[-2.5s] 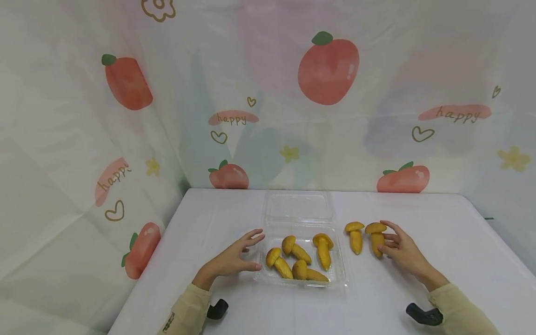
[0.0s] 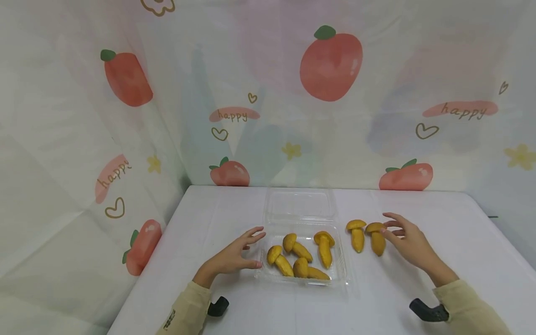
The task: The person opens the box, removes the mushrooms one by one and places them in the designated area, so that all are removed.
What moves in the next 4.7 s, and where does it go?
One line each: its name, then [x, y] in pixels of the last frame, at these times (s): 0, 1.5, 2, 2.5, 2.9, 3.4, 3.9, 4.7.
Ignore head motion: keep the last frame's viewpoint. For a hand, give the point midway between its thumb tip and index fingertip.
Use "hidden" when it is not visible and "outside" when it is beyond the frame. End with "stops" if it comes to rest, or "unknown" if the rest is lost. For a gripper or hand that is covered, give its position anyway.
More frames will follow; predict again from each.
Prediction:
yellow mushroom with brownish cap: [309, 271] [309, 271] [309, 271] [309, 271] [309, 271] [305, 270] [306, 267] [317, 247]
right hand: [389, 222] [340, 236] [327, 245] [315, 256] [313, 264] [312, 266] [312, 262] [322, 241]

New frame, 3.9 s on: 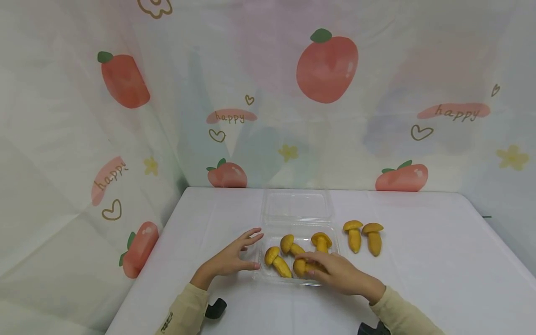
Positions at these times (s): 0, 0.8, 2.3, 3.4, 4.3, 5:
yellow mushroom with brownish cap: [304, 268] [315, 248] [348, 234] [373, 225] [388, 225] [395, 229]
right hand: [310, 263] [319, 242] [353, 230] [380, 224] [395, 222] [402, 225]

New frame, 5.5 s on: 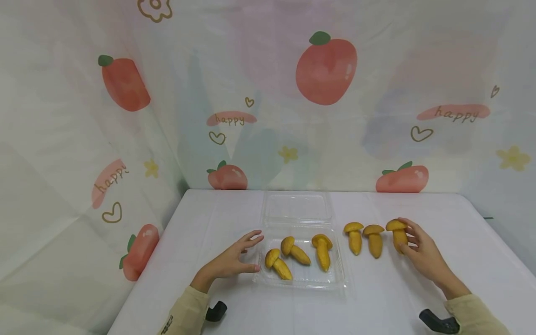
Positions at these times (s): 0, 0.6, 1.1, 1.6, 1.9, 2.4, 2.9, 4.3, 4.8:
right hand: [406, 230] [406, 235] [406, 236] [404, 237] [404, 237] [405, 236] [407, 235] [395, 226] [377, 232]

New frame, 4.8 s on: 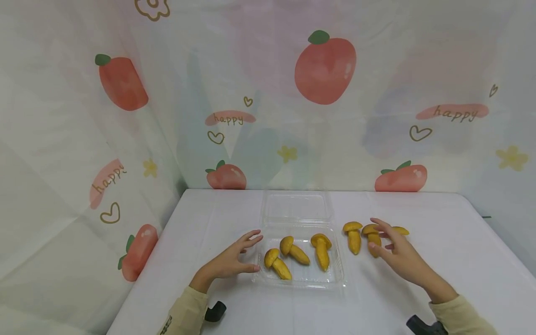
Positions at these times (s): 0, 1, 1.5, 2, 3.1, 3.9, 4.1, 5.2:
wide-capped yellow mushroom: [322, 250] [322, 250] [322, 250] [322, 250] [325, 252] [326, 241] [328, 240] [338, 230]
right hand: [376, 231] [346, 237] [334, 239] [326, 245] [333, 238] [334, 226] [334, 223] [345, 220]

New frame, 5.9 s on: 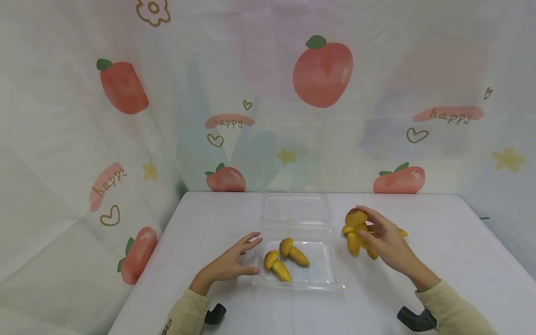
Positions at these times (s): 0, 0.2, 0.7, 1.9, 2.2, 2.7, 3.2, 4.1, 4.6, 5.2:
wide-capped yellow mushroom: [358, 225] [365, 225] [383, 226] [412, 234] [419, 236] [426, 241] [423, 246] [417, 244] stops
right hand: [364, 219] [371, 219] [391, 219] [418, 223] [424, 226] [432, 231] [431, 235] [427, 234] [428, 234] [435, 231]

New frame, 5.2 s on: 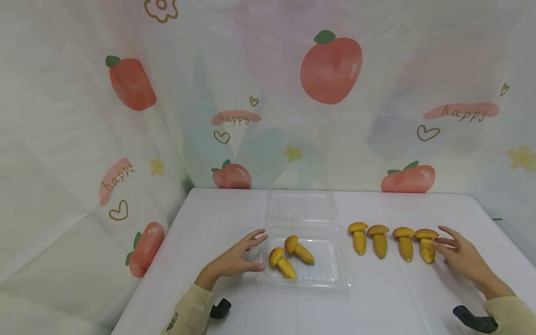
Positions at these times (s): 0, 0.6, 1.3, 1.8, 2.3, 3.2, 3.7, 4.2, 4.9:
right hand: [444, 232] [450, 223] [401, 231] [379, 232] [360, 231] [322, 242] [308, 245] [307, 248] [304, 254]

